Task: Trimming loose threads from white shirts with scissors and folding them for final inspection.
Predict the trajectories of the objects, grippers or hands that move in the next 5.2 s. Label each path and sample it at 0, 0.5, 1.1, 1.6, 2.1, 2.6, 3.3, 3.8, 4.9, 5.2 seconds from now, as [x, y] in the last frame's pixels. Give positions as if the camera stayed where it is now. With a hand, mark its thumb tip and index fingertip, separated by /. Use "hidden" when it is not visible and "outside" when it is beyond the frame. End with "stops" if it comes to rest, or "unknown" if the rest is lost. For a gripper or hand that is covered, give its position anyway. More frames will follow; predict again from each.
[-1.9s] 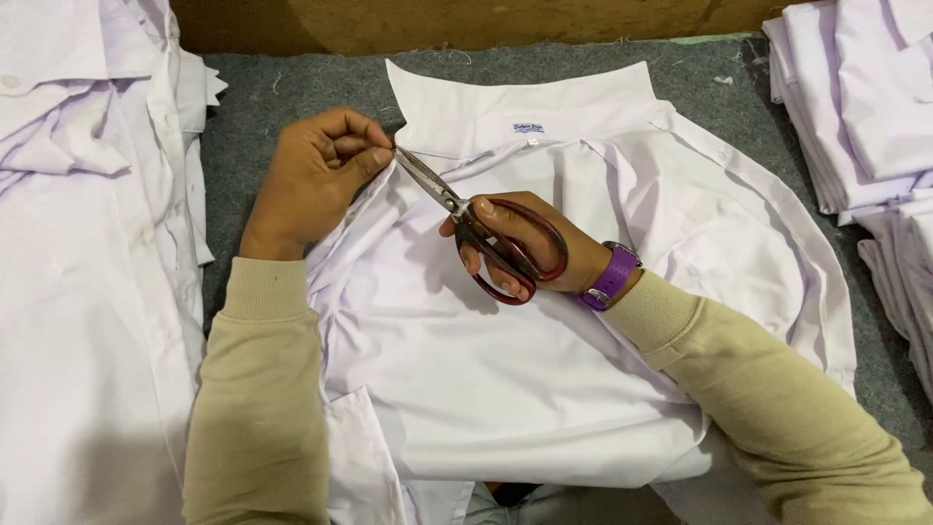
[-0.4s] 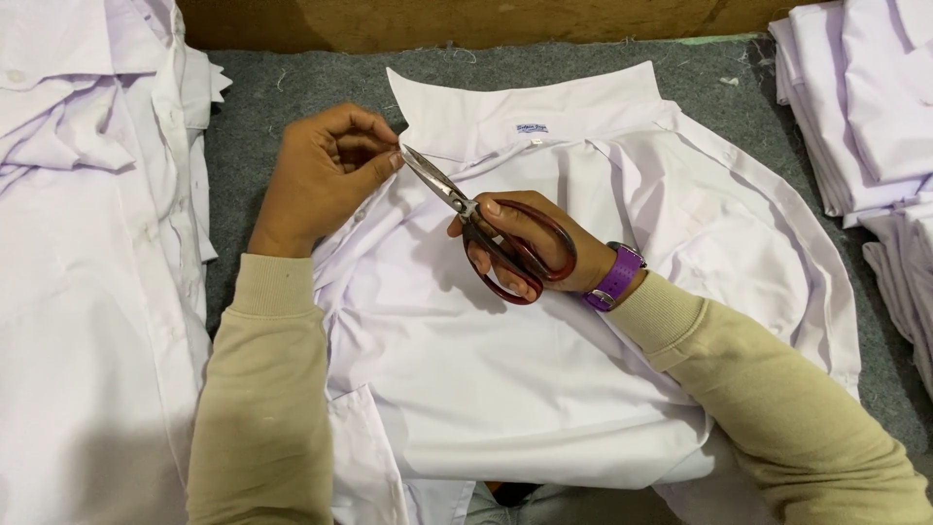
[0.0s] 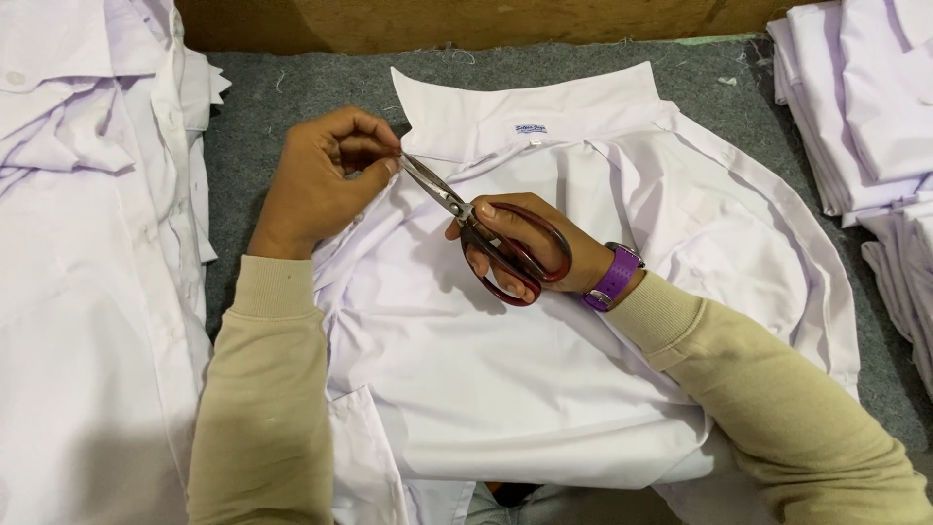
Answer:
red-handled scissors: [475, 226] [477, 225] [477, 223] [476, 219] [481, 213] [720, 57] [744, 85] stops
white collared shirt: [551, 321] [551, 320] [550, 323] [549, 323] [550, 319] [532, 307] [527, 311] [526, 310] [521, 302] [521, 298]
left hand: [396, 165]/[396, 138] [397, 160]/[393, 141] [402, 156]/[399, 152] [406, 162]/[403, 156] [390, 158]/[390, 149] [355, 145]/[363, 113] [499, 169]/[496, 124] [423, 137]/[375, 116] [478, 115]/[462, 34] [475, 110]/[442, 80]
right hand: [474, 200]/[461, 246] [475, 200]/[460, 246] [477, 197]/[459, 242] [477, 191]/[456, 237] [481, 184]/[460, 231] [710, 61]/[713, 56] [507, 185]/[504, 131] [580, 113]/[604, 96] [520, 160]/[529, 119] [522, 161]/[529, 119]

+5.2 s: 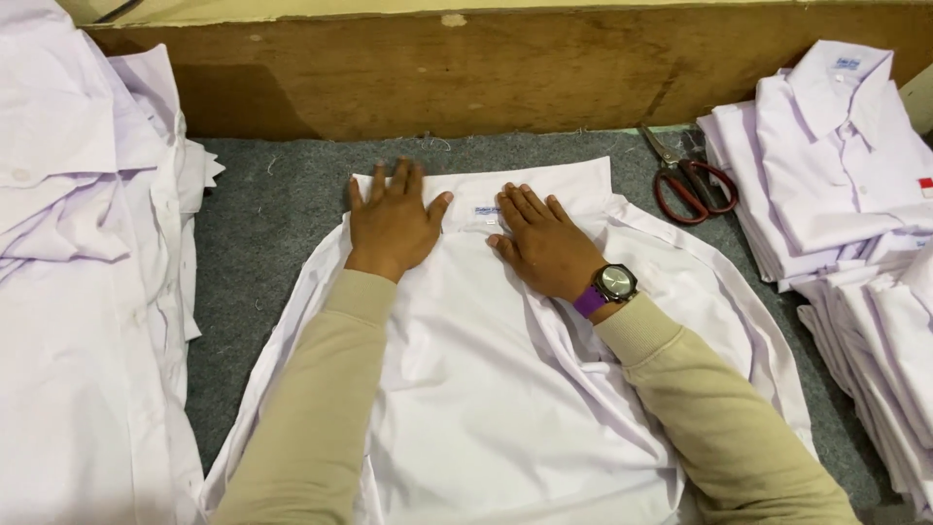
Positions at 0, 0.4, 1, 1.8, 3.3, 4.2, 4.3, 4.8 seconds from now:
white collared shirt: [499, 365] [503, 365] [505, 366] [505, 372] [504, 368] [506, 367] [506, 367] [497, 446]
left hand: [450, 194]/[420, 166] [478, 210]/[462, 174] [495, 229]/[491, 196] [452, 213]/[426, 185] [348, 219]/[352, 205] [351, 218]/[359, 214] [363, 214]/[361, 215] [397, 350]/[390, 357]
right hand: [494, 237]/[500, 199] [495, 238]/[499, 199] [496, 237]/[500, 199] [498, 242]/[505, 200] [609, 183]/[617, 180] [608, 198]/[615, 192] [602, 203]/[616, 187] [583, 325]/[595, 305]

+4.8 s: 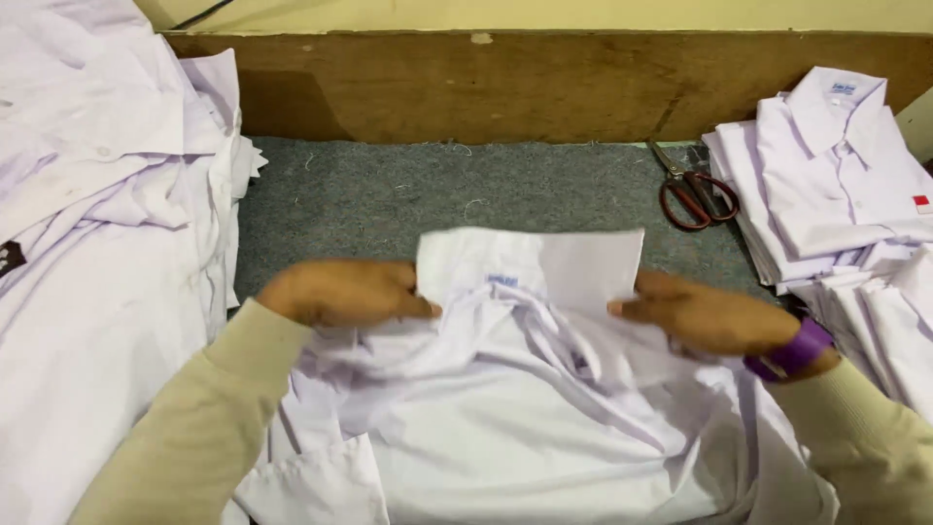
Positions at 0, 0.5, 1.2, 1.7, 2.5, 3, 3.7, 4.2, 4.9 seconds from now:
white collared shirt: [525, 416] outside [529, 378] [531, 375] [529, 384] [531, 376] stops
left hand: [439, 320]/[431, 328] outside [401, 218]/[410, 213] [416, 218]/[420, 210] [396, 239]/[405, 235] [390, 215]/[387, 161] [459, 239]/[451, 211] [418, 233]/[392, 190] [405, 224]/[402, 207]

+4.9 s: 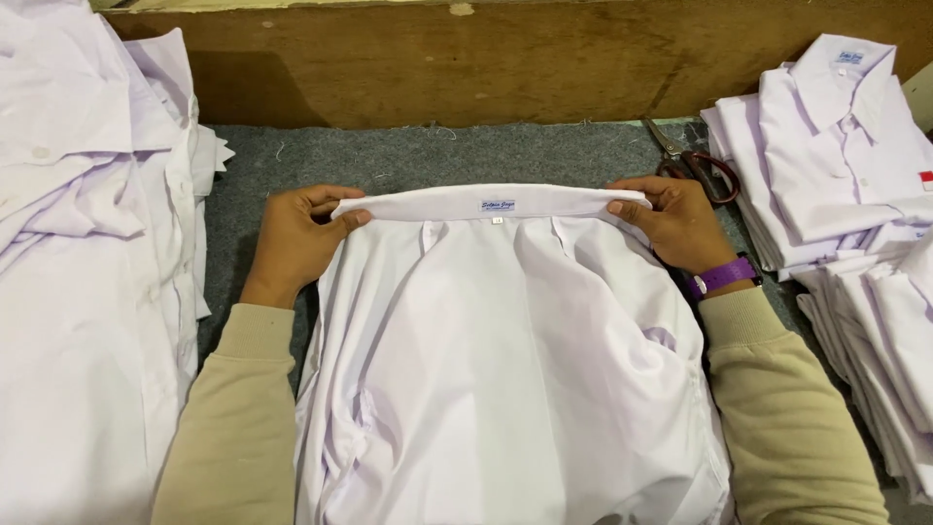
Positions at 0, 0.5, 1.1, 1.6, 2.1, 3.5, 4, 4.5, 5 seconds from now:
left hand: [365, 212]/[362, 193] [370, 203]/[365, 204] [375, 218]/[361, 205] [434, 225]/[427, 188] [492, 271]/[484, 219] [446, 245]/[439, 205] stops
right hand: [611, 202]/[612, 186] [620, 188]/[619, 183] [598, 202]/[607, 190] [589, 204]/[592, 187] [493, 253]/[503, 214] [537, 215]/[533, 212] [535, 225]/[527, 213] [563, 182]/[561, 179] [529, 226]/[522, 215]

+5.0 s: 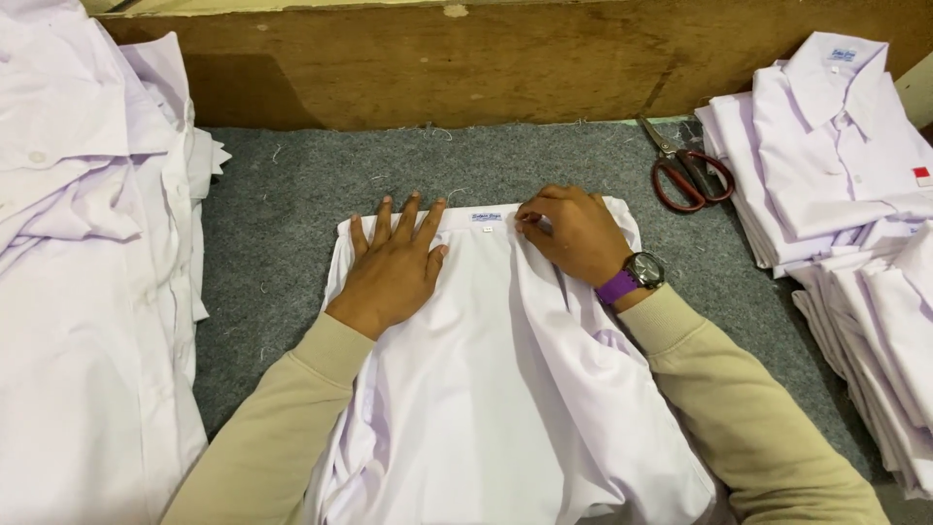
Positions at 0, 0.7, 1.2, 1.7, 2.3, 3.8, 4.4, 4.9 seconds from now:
red-handled scissors: [678, 160] [677, 163] [669, 155] [670, 162] [427, 202] [425, 247] stops
white collared shirt: [503, 372] [505, 366] [504, 367] [509, 367] [477, 367] stops
left hand: [440, 248]/[438, 205] [507, 229]/[516, 209] [505, 233]/[517, 219] [435, 199]/[444, 167] [337, 239]/[338, 215] [375, 254]/[362, 247] stops
right hand: [524, 226]/[518, 215] [685, 164]/[692, 154] [661, 176]/[663, 164] [668, 175]/[687, 160] [444, 232]/[440, 186] [441, 268]/[432, 234] stops

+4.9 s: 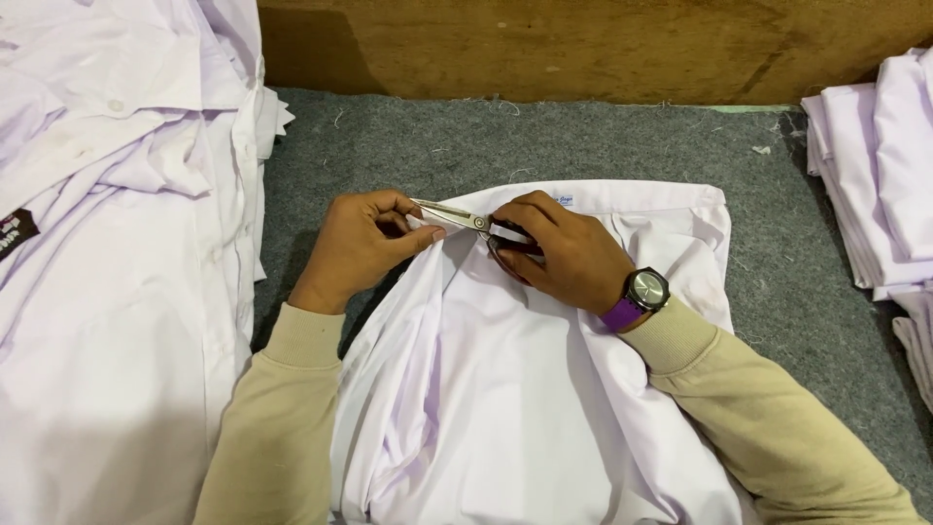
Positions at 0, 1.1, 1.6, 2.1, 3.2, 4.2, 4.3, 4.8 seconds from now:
left hand: [439, 234]/[425, 223] [442, 240]/[431, 225] [444, 242]/[432, 228] [444, 239]/[432, 227] [445, 239]/[432, 227] [441, 229]/[445, 191] [441, 228]/[446, 192] [437, 230]/[444, 201]

